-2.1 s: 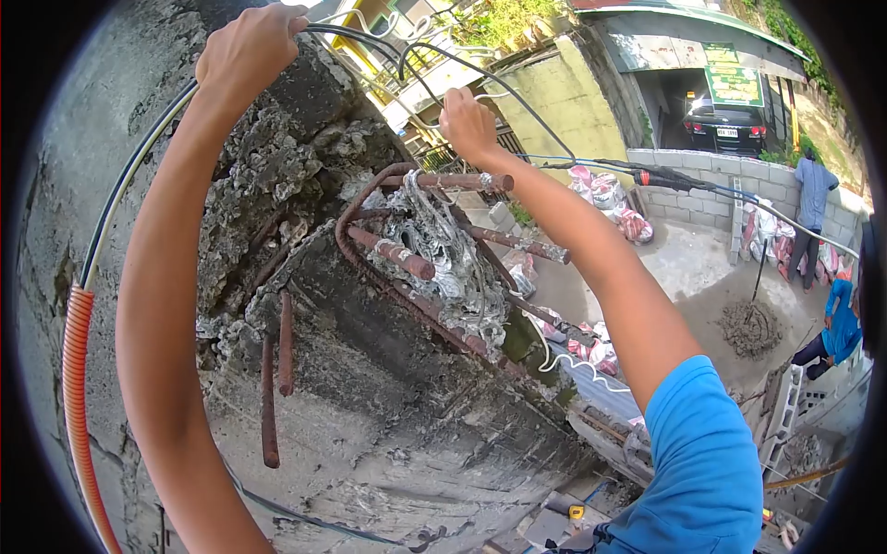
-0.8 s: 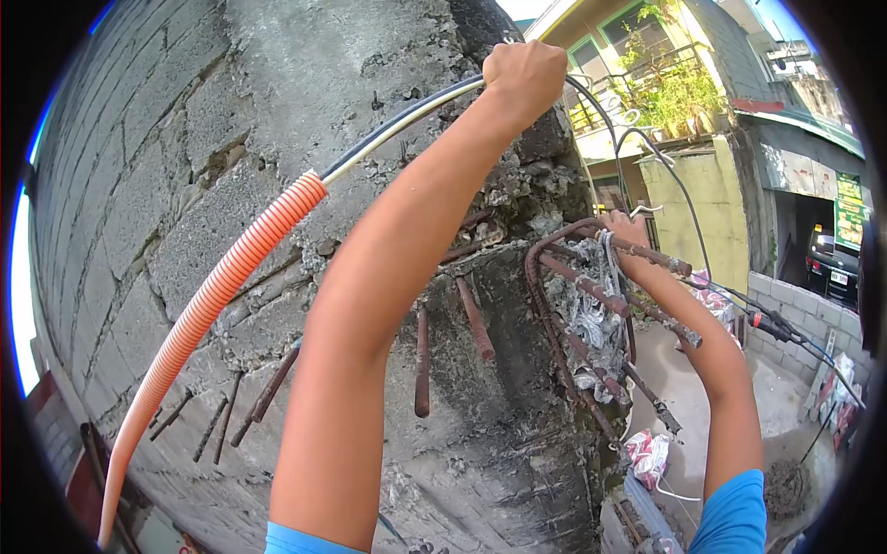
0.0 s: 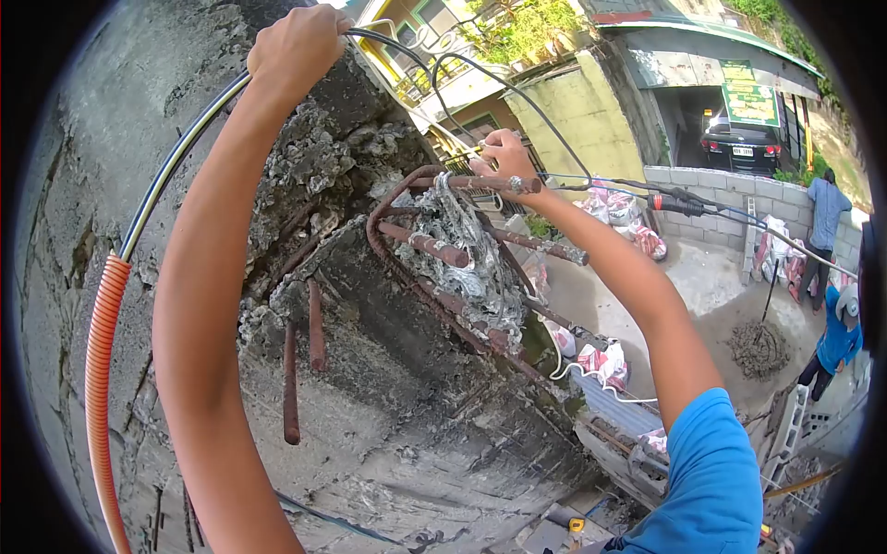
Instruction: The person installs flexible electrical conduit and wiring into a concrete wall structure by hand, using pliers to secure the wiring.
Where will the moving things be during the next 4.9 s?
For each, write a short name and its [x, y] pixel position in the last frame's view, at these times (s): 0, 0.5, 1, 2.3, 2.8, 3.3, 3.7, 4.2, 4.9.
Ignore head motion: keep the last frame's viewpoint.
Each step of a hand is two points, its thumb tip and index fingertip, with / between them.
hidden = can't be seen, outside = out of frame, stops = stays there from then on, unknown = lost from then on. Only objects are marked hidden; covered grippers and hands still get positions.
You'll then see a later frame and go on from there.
orange corrugated conduit with black and white wires: [122, 259] [121, 258] [124, 257] hidden hidden [115, 235] [91, 225] [92, 216] [138, 247]
white insulated tie wire: [471, 150] [466, 109] [477, 152] hidden hidden [424, 25] [428, 47] [394, 55] [437, 112]
right hand: [478, 159]/[487, 157] [498, 114]/[486, 118] [504, 173]/[480, 150] unknown

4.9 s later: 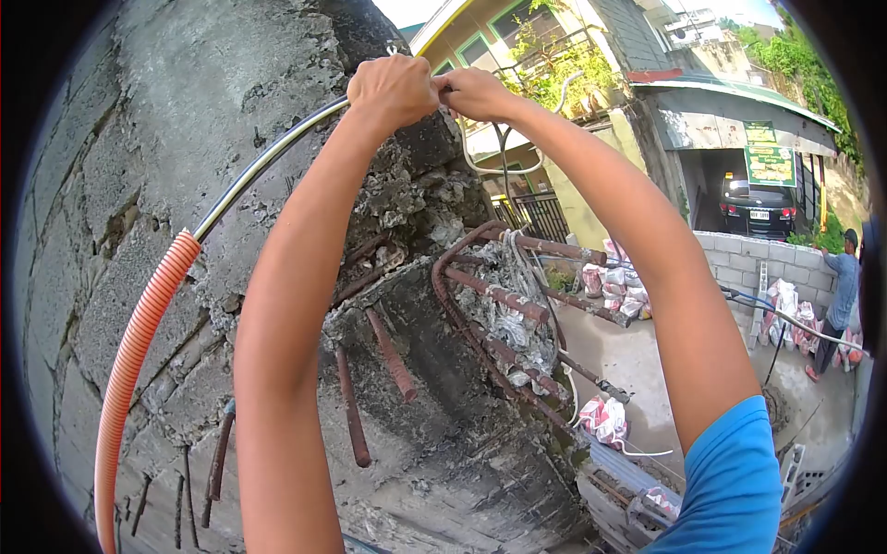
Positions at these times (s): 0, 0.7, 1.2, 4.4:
orange corrugated conduit with black and white wires: [193, 237] [189, 243] [192, 243] [189, 283]
white insulated tie wire: [506, 170] [526, 133] [514, 100] [441, 21]
left hand: [441, 82]/[411, 87] [444, 69]/[411, 75] [443, 67]/[423, 70] [413, 96]/[415, 79]
right hand: [436, 97]/[433, 96] [442, 130]/[462, 94] [447, 99]/[449, 101] [469, 29]/[487, 28]

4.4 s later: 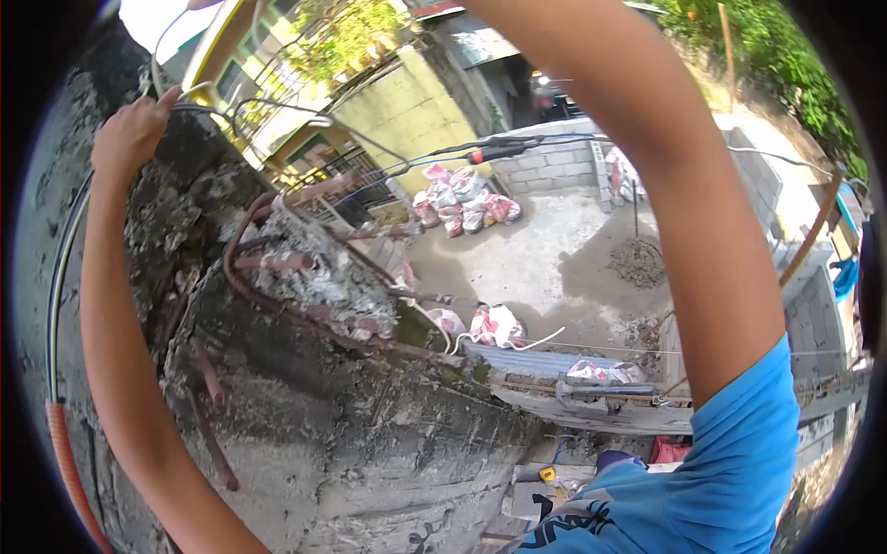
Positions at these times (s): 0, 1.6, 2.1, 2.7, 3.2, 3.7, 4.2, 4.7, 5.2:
white insulated tie wire: [169, 28] hidden [151, 27] hidden hidden hidden hidden hidden hidden

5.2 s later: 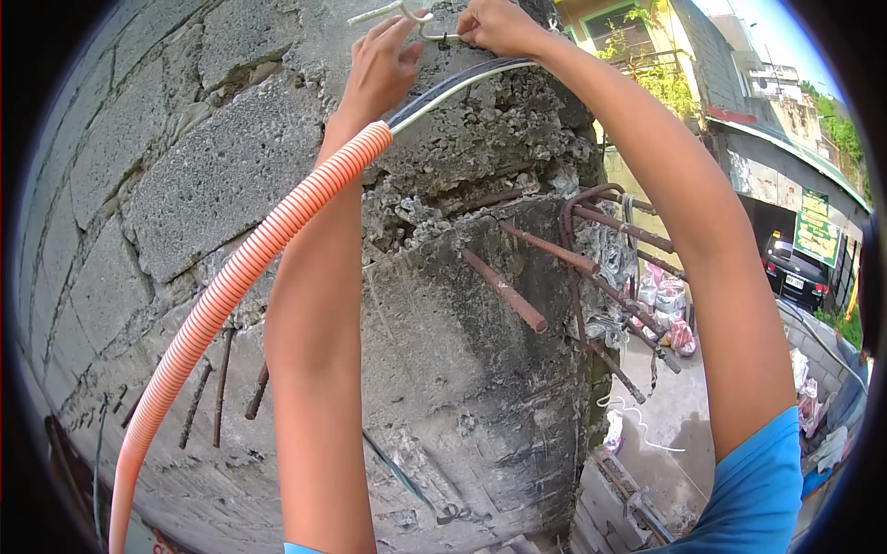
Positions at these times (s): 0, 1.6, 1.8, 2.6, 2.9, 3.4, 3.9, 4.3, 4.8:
white insulated tie wire: [419, 21] hidden hidden hidden hidden hidden [664, 130] stops
kinked white insulated tie wire: [624, 409] [624, 409] [624, 409] [624, 409] [624, 409] [624, 409] [624, 409] [628, 402] [625, 444]

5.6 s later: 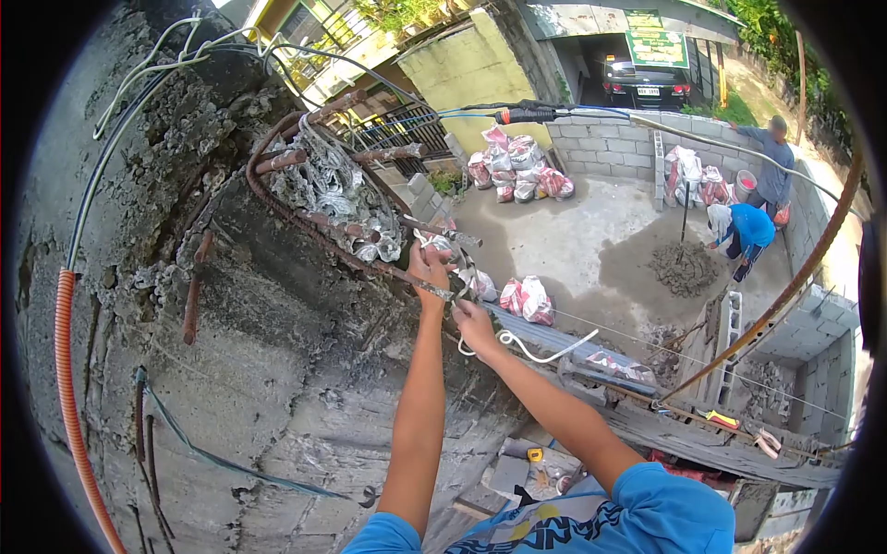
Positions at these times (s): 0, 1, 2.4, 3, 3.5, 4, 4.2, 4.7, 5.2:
kinked white insulated tie wire: [499, 337] [456, 350] [472, 335] [465, 333] [536, 297] [527, 302] [523, 305] [547, 283] [545, 242]
left hand: [430, 245]/[425, 237] [423, 258]/[424, 258] [427, 252]/[429, 253] [439, 236]/[431, 259] [441, 238]/[434, 247] stops
right hand: [456, 306]/[454, 307] [435, 257]/[421, 251] [428, 252]/[439, 258] [443, 267]/[436, 269] [457, 256]/[458, 257] [457, 261]/[460, 264] [458, 268]/[461, 274] [467, 267]/[473, 273] [475, 261]/[480, 262]

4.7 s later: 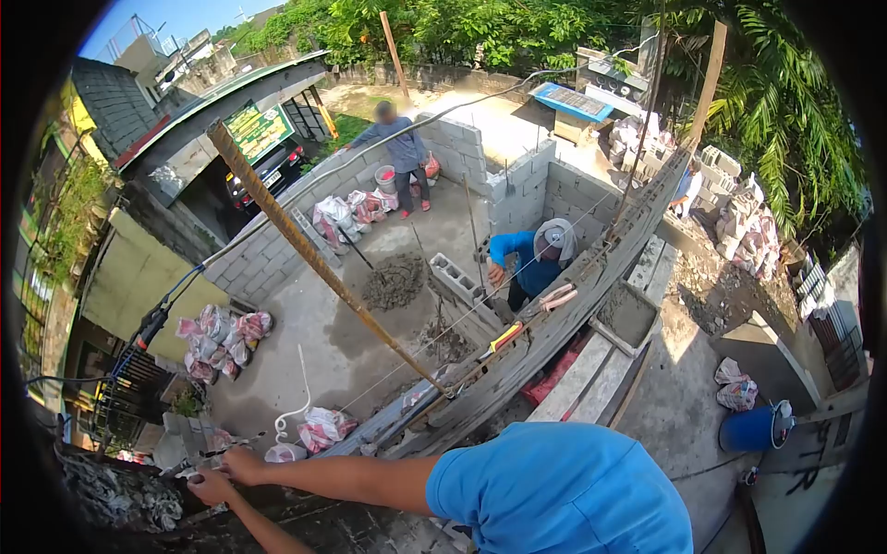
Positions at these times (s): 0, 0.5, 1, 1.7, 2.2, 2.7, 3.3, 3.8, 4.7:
kinked white insulated tie wire: [281, 422] [248, 400] [240, 385] [284, 447] [283, 447] [278, 445] [250, 486] [261, 487] [238, 475]
left hand: [195, 465]/[198, 476] [195, 467]/[201, 479] [202, 482]/[197, 481] [195, 477]/[183, 474] stops
right hand: [224, 471]/[232, 470] [221, 462]/[225, 459] [212, 453]/[216, 451] [221, 473]/[233, 477] [217, 479]/[215, 480] [207, 486]/[208, 490] [201, 472]/[197, 466] [196, 469]/[194, 466] [212, 477]/[219, 480]

